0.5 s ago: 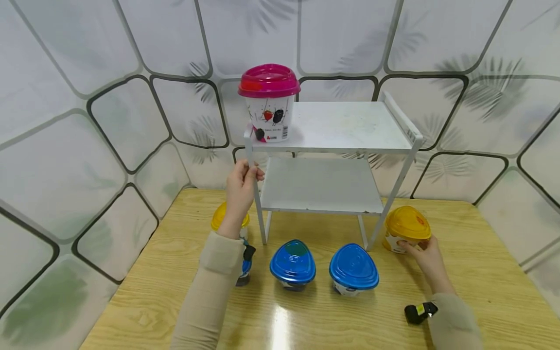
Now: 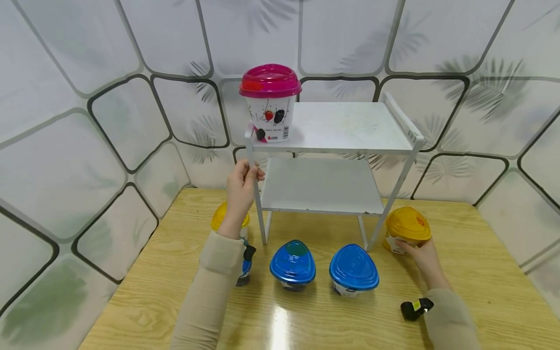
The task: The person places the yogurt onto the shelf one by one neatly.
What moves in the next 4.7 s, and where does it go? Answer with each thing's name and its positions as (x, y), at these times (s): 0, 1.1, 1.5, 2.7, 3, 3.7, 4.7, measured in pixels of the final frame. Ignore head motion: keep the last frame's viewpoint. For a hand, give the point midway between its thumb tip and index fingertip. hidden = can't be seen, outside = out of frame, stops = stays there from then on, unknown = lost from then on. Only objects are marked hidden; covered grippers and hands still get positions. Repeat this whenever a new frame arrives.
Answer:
yogurt cup with yellow lid: (406, 229) (404, 229) (405, 229) (414, 226) (420, 225) stops
right hand: (403, 229) (400, 227) (401, 226) (409, 225) (415, 225) (417, 227) (412, 228)

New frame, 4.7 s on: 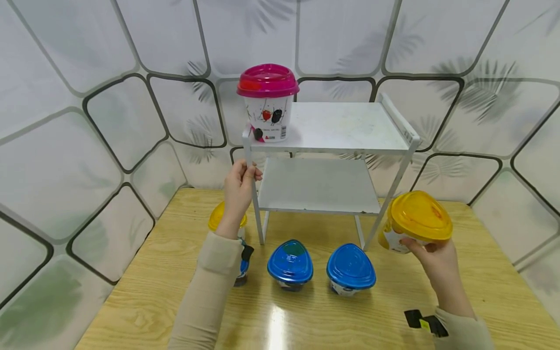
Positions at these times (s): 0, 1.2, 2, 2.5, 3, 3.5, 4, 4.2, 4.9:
yogurt cup with yellow lid: (417, 223) (413, 220) (410, 214) (402, 209) (399, 207) (403, 201) (401, 194) stops
right hand: (408, 227) (404, 226) (401, 220) (393, 218) (391, 215) (396, 208) (394, 200) (394, 199) (390, 198)

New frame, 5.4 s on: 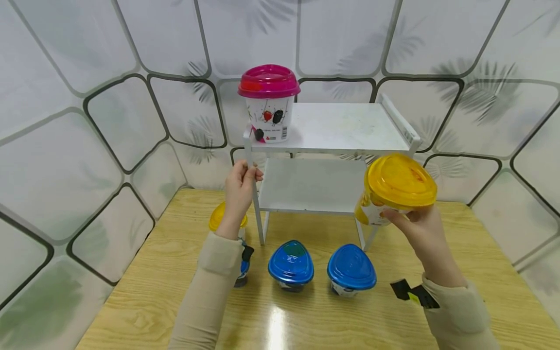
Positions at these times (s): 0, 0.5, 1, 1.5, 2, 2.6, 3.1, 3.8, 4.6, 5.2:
yogurt cup with yellow lid: (396, 190) (389, 187) (384, 185) (382, 184) (383, 180) (368, 167) (345, 168) (337, 158) (344, 139) (352, 125)
right hand: (388, 196) (381, 193) (375, 191) (373, 191) (375, 187) (359, 175) (337, 176) (330, 166) (336, 147) (346, 132)

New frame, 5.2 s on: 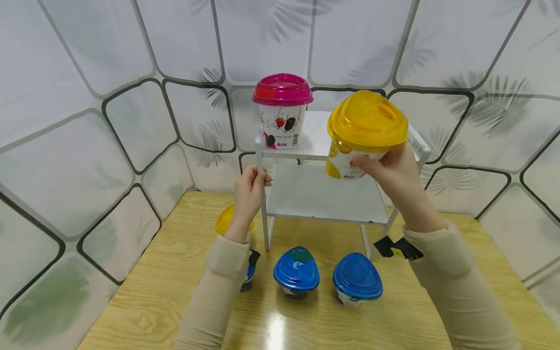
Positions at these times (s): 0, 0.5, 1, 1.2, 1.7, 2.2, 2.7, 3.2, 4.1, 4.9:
yogurt cup with yellow lid: (364, 134) (366, 127) (362, 123) (358, 121) (355, 116) (346, 112) stops
right hand: (358, 141) (359, 131) (356, 123) (354, 119) (352, 114) (345, 109) (342, 109) (346, 107) (382, 140) (373, 199)

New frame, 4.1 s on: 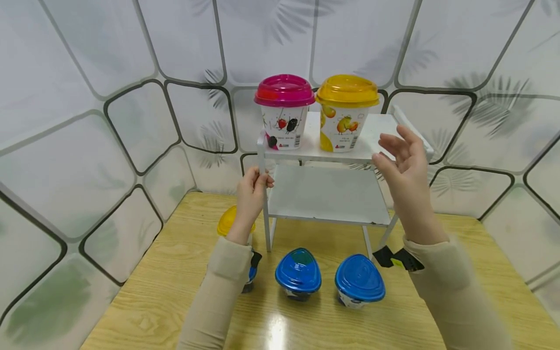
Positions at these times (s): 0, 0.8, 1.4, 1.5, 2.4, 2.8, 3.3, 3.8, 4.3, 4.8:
right hand: (385, 141) (375, 200) (374, 226) (374, 229) (369, 257) (372, 265) (374, 273) (370, 280) (366, 283) (362, 283)

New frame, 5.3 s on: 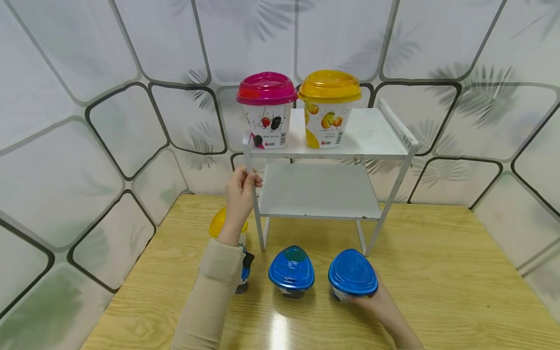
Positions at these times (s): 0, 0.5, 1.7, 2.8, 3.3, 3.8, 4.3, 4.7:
yogurt cup with blue lid: (353, 275) (352, 275) (355, 270) (365, 261) (371, 256) stops
right hand: (355, 276) (355, 277) (357, 272) (364, 263) (369, 259) (371, 257) unknown

